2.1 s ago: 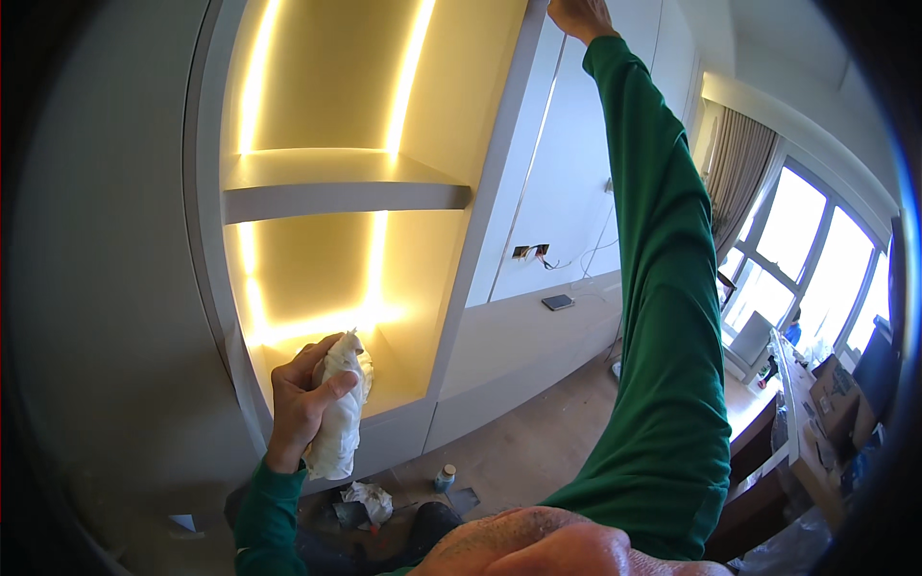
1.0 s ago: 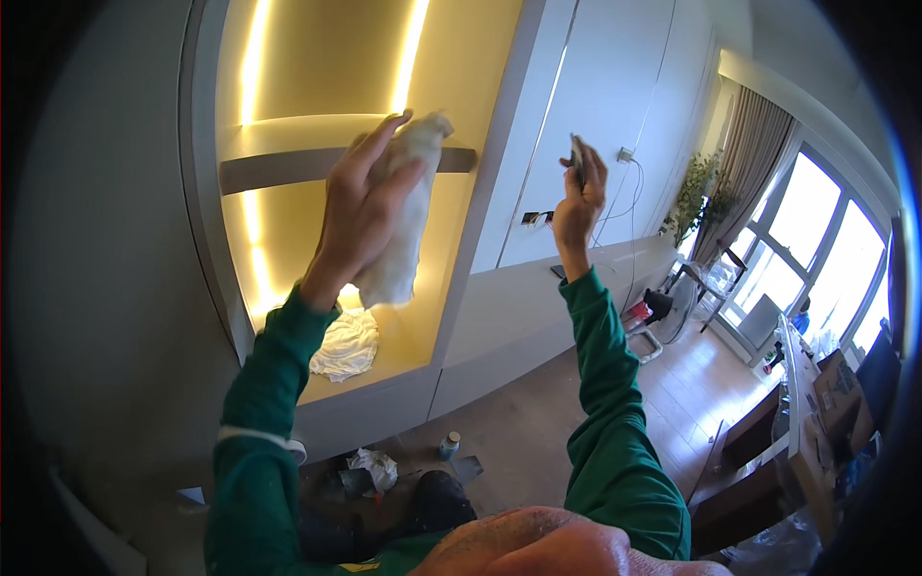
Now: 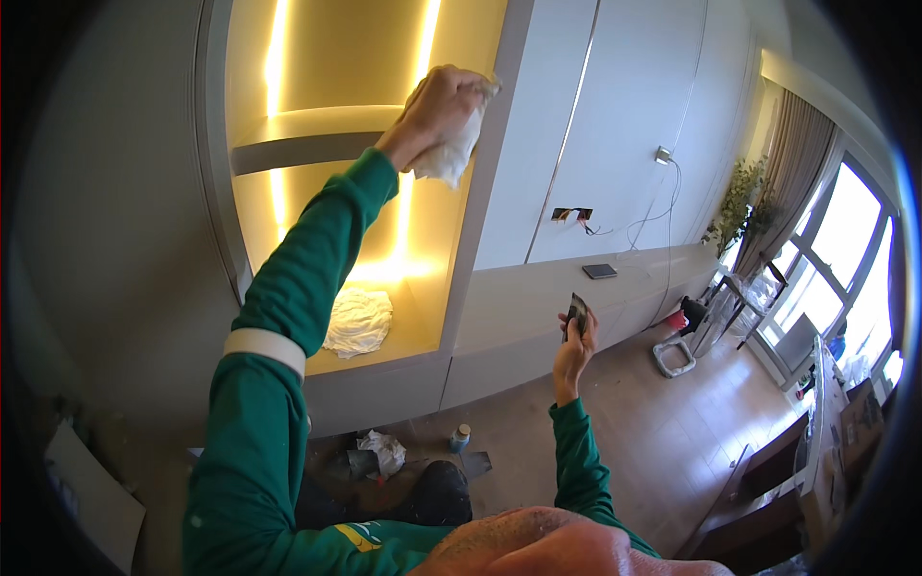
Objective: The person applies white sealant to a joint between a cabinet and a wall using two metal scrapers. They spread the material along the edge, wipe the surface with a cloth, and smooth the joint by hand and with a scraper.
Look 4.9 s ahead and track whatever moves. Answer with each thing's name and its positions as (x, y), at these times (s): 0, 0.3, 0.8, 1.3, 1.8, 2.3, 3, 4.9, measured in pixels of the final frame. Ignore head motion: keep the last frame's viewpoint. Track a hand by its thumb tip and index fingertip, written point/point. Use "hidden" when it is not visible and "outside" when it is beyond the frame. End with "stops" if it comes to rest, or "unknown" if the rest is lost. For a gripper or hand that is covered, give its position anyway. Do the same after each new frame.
rolled white rag: (451, 132) (343, 408) (296, 473) (303, 469) (306, 471) (303, 474) (315, 477) (309, 454)
dark metal scraper: (576, 317) (518, 400) (365, 406) (332, 435) (335, 443) (334, 445) (347, 451) (341, 432)
left hand: (475, 88)/(475, 80) (358, 362)/(365, 345) (303, 446)/(305, 417) (319, 454)/(330, 440) (323, 457)/(336, 451) (324, 459)/(336, 451) (335, 464)/(346, 461) (329, 439)/(339, 442)
right hand: (574, 320)/(573, 305) (520, 394)/(511, 388) (362, 397)/(352, 398) (340, 97)/(364, 43) (344, 50)/(367, 11) (348, 72)/(379, 31) outside outside

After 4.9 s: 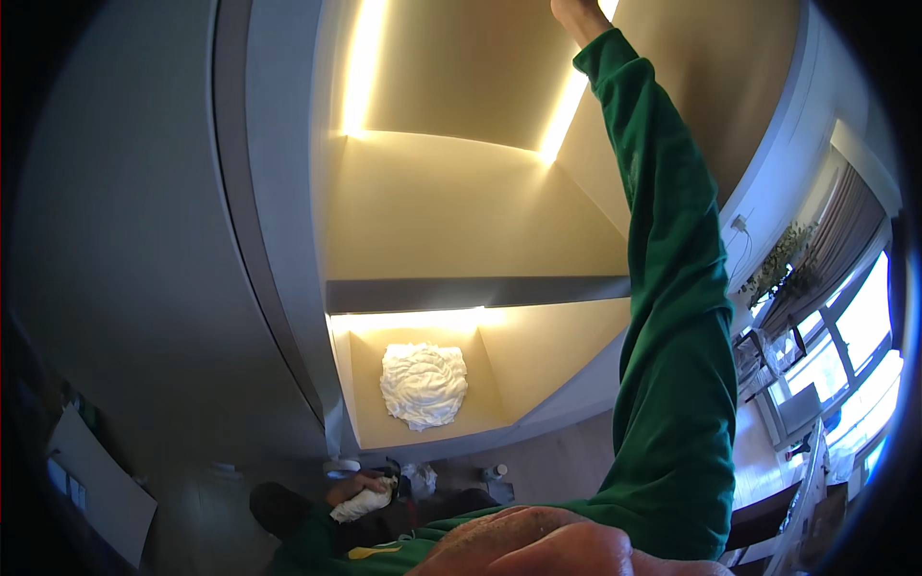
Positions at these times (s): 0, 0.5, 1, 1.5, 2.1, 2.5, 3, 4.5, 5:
rolled white rag: (362, 501) (380, 537) (391, 535) (363, 529) (350, 527) (343, 531) (346, 528) (426, 521) (395, 496)
dark metal scraper: (396, 481) (415, 507) (418, 499) (397, 502) (380, 505) (375, 509) (377, 508) (468, 476) (499, 488)
left hand: (384, 489)/(393, 490) (402, 533)/(414, 522) (404, 512)/(412, 497) (383, 516)/(393, 501) (364, 513)/(376, 500) (358, 518)/(367, 507) (361, 515)/(365, 501) (448, 506)/(462, 487) (404, 462)/(412, 457)
right hand: outside (552, 517)/(556, 520) (504, 534)/(509, 535) (435, 367)/(423, 367) (381, 272)/(378, 277) (373, 271)/(358, 264) (394, 259)/(393, 250) (475, 476)/(456, 476) (519, 479)/(487, 476)

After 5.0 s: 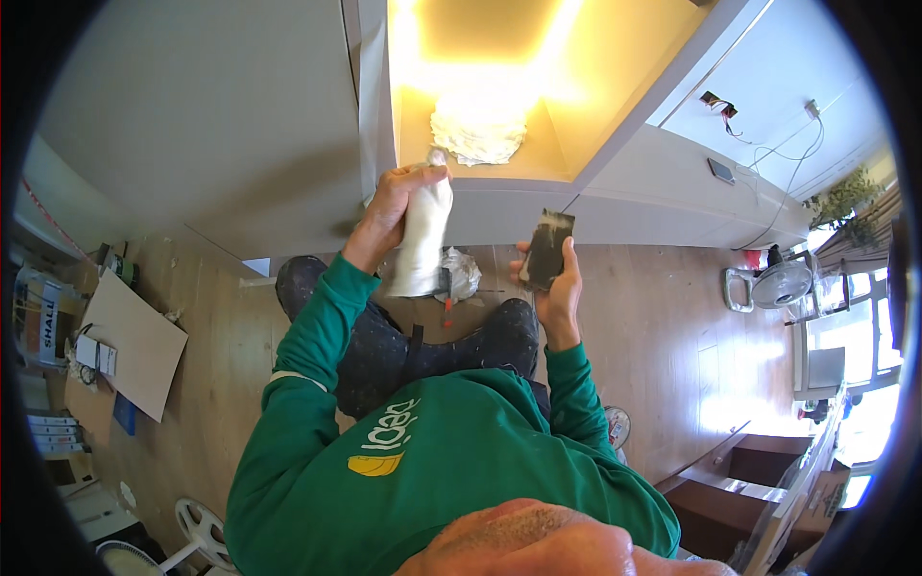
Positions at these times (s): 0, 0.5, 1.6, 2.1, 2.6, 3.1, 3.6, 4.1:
rolled white rag: (424, 230) (379, 281) (361, 296) (365, 295) (368, 290) (365, 292) (364, 295) (378, 301)
dark metal scraper: (547, 251) (414, 243) (394, 265) (398, 264) (399, 257) (391, 257) (392, 259) (412, 272)
large crumpled white cloth: (478, 128) (478, 128) outside outside (492, 74) (467, 122) stops
left hand: (440, 178)/(450, 182) (405, 254)/(407, 240) (383, 274)/(389, 264) (388, 273)/(395, 262) (391, 270)/(394, 258) (387, 269)/(389, 258) (385, 269)/(387, 261) (403, 277)/(404, 270)
right hand: (572, 239)/(535, 234) (469, 127)/(489, 107) outside outside (496, 67)/(505, 49) (478, 92)/(489, 80) (476, 148)/(476, 141) (600, 153)/(597, 166)

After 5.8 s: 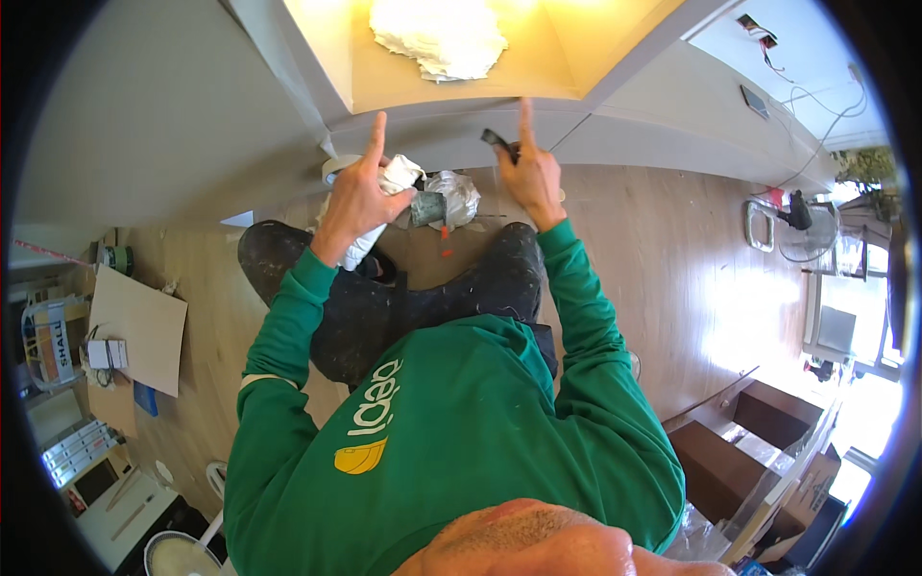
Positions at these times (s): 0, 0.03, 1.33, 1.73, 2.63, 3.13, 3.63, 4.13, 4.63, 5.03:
rolled white rag: (375, 209) (373, 205) (308, 294) (291, 302) (298, 298) (353, 257) (366, 269) (369, 272) (451, 212) (573, 245)
dark metal scraper: (503, 148) (513, 146) (445, 107) (433, 108) (396, 126) (497, 212) (490, 230) stops
left hand: (409, 191)/(377, 116) (407, 185)/(373, 109) (334, 263)/(310, 216) (317, 273)/(295, 234) (322, 274)/(304, 234) (354, 216)/(366, 202) (379, 233)/(382, 226) (383, 238)/(387, 228) (430, 182)/(446, 174) (482, 216)/(476, 206)
right hand: (497, 149)/(529, 101) (508, 147)/(545, 103) (438, 94)/(437, 100) (433, 93)/(432, 104) (410, 112)/(411, 120) (490, 207)/(500, 207) (550, 101)/(531, 113) (558, 101)/(535, 112) (454, 213)/(459, 187) (585, 237)/(566, 230)

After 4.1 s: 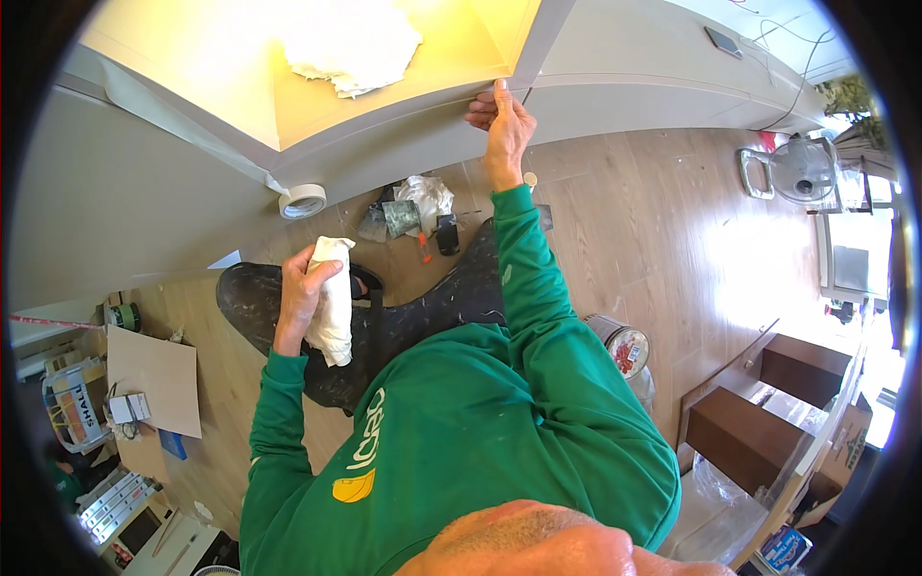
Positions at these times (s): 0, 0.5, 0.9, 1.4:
rolled white rag: (331, 301) (402, 225) (554, 230) (579, 256)
left hand: (337, 265)/(344, 253) (370, 201)/(391, 187) (442, 221)/(438, 210) (525, 196)/(525, 191)
right hand: (494, 83)/(474, 100) (405, 225)/(410, 196) (565, 219)/(544, 215) (585, 246)/(573, 237)

